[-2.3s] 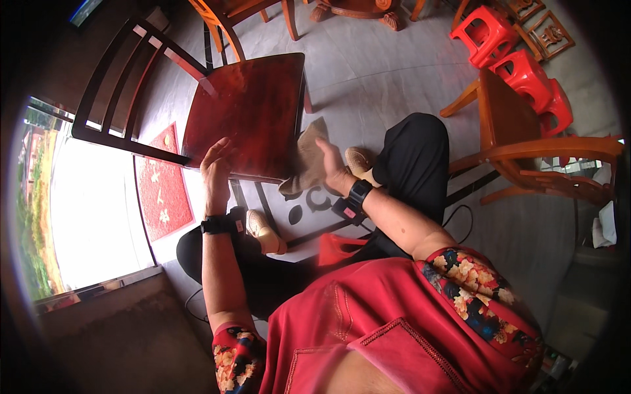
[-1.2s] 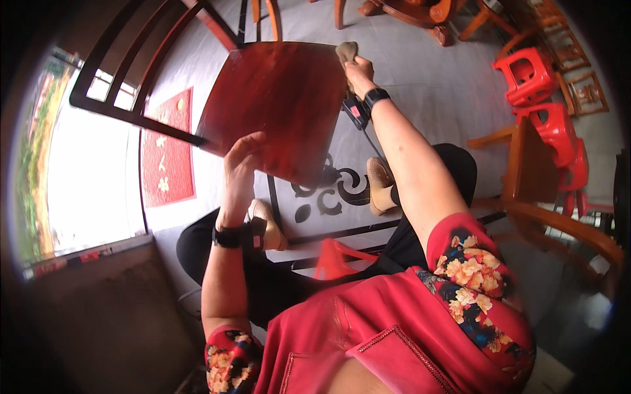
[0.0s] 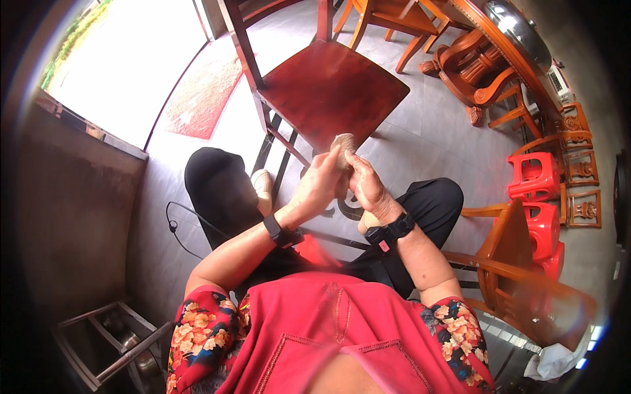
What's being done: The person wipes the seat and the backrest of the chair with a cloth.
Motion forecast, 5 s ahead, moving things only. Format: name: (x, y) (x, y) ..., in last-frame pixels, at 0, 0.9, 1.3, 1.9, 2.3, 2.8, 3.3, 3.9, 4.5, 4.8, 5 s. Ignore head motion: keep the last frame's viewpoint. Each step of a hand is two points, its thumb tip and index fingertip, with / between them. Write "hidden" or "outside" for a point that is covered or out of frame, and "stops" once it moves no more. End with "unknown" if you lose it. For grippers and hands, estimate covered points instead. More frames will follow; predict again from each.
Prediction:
dark red wooden chair: (330, 91) (336, 98) (329, 98) (328, 100) (326, 102) (325, 100) (321, 102) (323, 105) (322, 99) (332, 97) (334, 94)
brown cleaning cloth: (343, 150) (278, 109) (319, 156) (337, 184) (324, 175) (333, 188) (322, 180) (268, 146) (316, 176) (291, 190) (281, 183)
left hand: (340, 176)/(343, 149) (275, 104)/(281, 100) (321, 156)/(324, 150) (333, 178)/(336, 170) (330, 184)/(336, 175) (331, 188)/(329, 172) (321, 197)/(324, 188) (273, 150)/(273, 143) (319, 187)/(316, 183) (300, 185)/(296, 178) (286, 177)/(284, 173)
right hand: (353, 152)/(337, 153) (353, 159)/(355, 166) (352, 159)/(353, 169) (352, 158)/(356, 169) (351, 162)/(355, 173) (349, 163)/(355, 174) (349, 168)/(366, 178) (348, 172)/(368, 181) (347, 165)/(353, 175) (347, 160)/(354, 170) (343, 167)/(348, 174)

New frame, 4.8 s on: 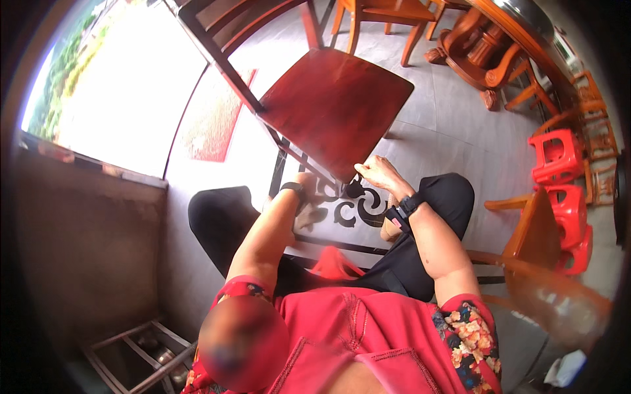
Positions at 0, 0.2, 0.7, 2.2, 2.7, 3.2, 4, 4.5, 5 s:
dark red wooden chair: (333, 106) (334, 104) (346, 94) (326, 108) (337, 110) (340, 110) (325, 119) (315, 124) (345, 123)
brown cleaning cloth: (310, 202) (297, 196) (355, 156) (408, 110) (420, 132) (415, 138) (397, 160) (390, 153) (357, 171)
left hand: (318, 196)/(313, 190) (302, 190)/(299, 187) (339, 159)/(345, 148) (271, 118)/(281, 118) (270, 110)/(279, 108) (270, 133)/(282, 143) (258, 138)/(247, 136) (265, 141)/(249, 124) (330, 158)/(335, 140)
right hand: (358, 167)/(367, 175) (354, 174)/(361, 180) (372, 133)/(345, 145) (405, 97)/(407, 105) (418, 121)/(417, 126) (412, 126)/(411, 132) (392, 156)/(392, 155) (382, 153)/(390, 154) (360, 182)/(348, 159)

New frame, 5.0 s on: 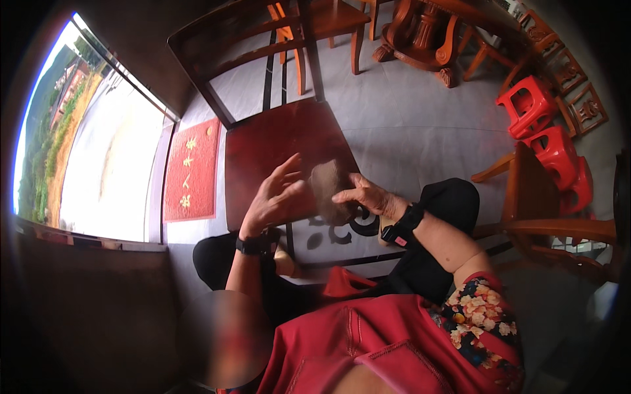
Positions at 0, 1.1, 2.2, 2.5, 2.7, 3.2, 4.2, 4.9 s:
brown cleaning cloth: (330, 189) (323, 181) (378, 175) (377, 189) (360, 217) (311, 193) (305, 179) (311, 178)
left hand: (302, 185)/(304, 166) (304, 183)/(305, 178) (329, 221)/(334, 206) (363, 196)/(355, 152) (360, 227)/(351, 211) (253, 170)/(250, 159) (260, 174)/(252, 165) (272, 190)/(268, 187)
right hand: (335, 199)/(320, 180) (333, 174)/(328, 162) (416, 126)/(408, 125) (370, 179)/(368, 179) (379, 212)/(382, 203) (383, 156)/(382, 152) (343, 139)/(346, 125) (354, 169)/(362, 166)

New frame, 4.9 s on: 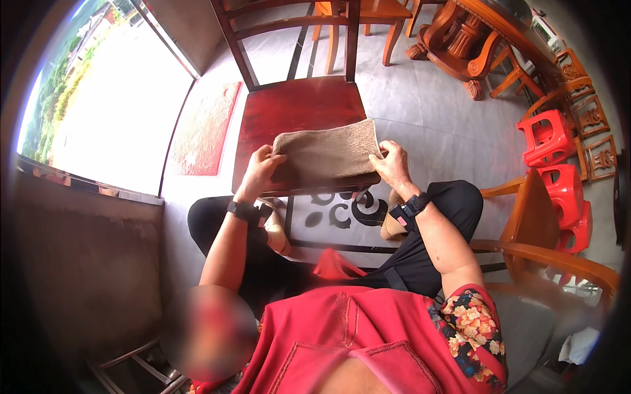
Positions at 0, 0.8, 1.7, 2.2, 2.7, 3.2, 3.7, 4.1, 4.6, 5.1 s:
dark red wooden chair: (304, 116) (304, 116) (313, 125) (312, 115) (310, 118) (313, 117) (318, 119) (321, 120) (316, 125) (310, 125)
brown cleaning cloth: (325, 155) (304, 152) (247, 118) (311, 128) (342, 99) (292, 86) (327, 87) (330, 86) (352, 91) (343, 183)
left hand: (285, 158)/(281, 155) (292, 164)/(292, 143) (255, 128)/(258, 115) (303, 147)/(312, 132) (336, 117)/(347, 106) (293, 97)/(300, 85) (327, 101)/(331, 88) (327, 100)/(334, 90) (352, 100)/(358, 93) (326, 201)/(347, 181)
right hand: (369, 155)/(378, 154) (354, 153)/(356, 146) (347, 190)/(367, 158) (350, 193)/(368, 165) (349, 199)/(366, 164) (349, 198)/(365, 156) (347, 199)/(365, 159) (347, 196)/(365, 156) (350, 195)/(367, 160) (353, 191)/(362, 168)

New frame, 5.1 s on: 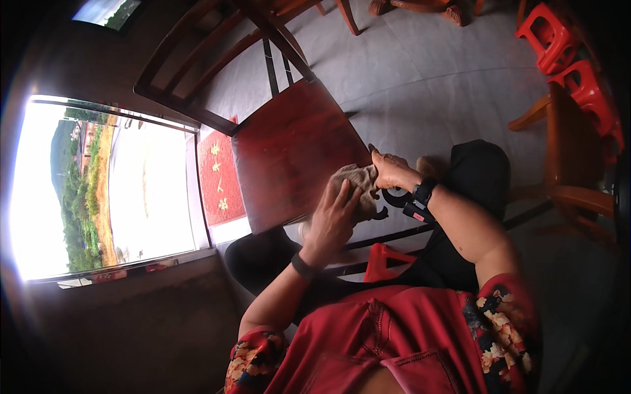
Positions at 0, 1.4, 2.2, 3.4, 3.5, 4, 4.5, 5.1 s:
dark red wooden chair: (296, 146) (286, 157) (294, 160) (294, 160) (294, 160) (294, 160) (291, 160) (298, 156)
brown cleaning cloth: (355, 187) (355, 162) (370, 176) (363, 163) (361, 164) (268, 201) (329, 185) (279, 154)
left hand: (345, 211)/(357, 185) (360, 181)/(357, 155) (377, 195)/(385, 171) (375, 185)/(377, 160) (374, 186)/(377, 161) (281, 212)/(277, 198) (336, 207)/(333, 184) (290, 163)/(283, 149)
right hand: (373, 185)/(374, 156) (378, 179)/(378, 151) (398, 140)/(394, 136) (387, 143)/(384, 140) (387, 141)/(383, 137) (388, 139)/(388, 139) (368, 147)/(380, 143) (372, 159)/(378, 144)

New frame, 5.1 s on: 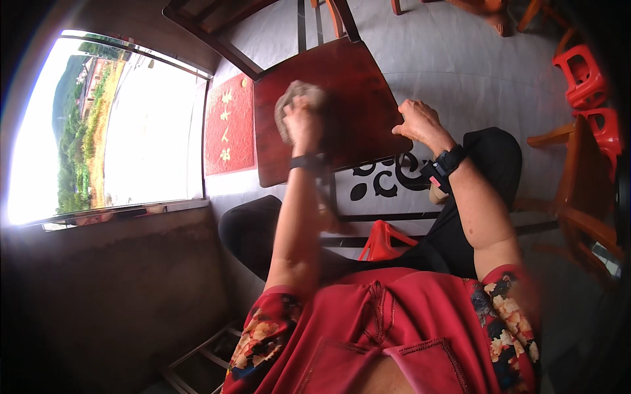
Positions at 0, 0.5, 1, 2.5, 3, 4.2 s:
brown cleaning cloth: (300, 106) (286, 94) (261, 93) (295, 61) (354, 84) (369, 153)
left hand: (309, 117)/(305, 103) (294, 110)/(293, 94) (269, 97)/(271, 83) (302, 65)/(307, 55) (362, 105)/(371, 85) (287, 244)/(291, 224)
right hand: (396, 129)/(404, 116) (396, 132)/(404, 120) (402, 135)/(413, 126) (393, 135)/(400, 128) (389, 133)/(399, 123) (366, 150)/(351, 141)

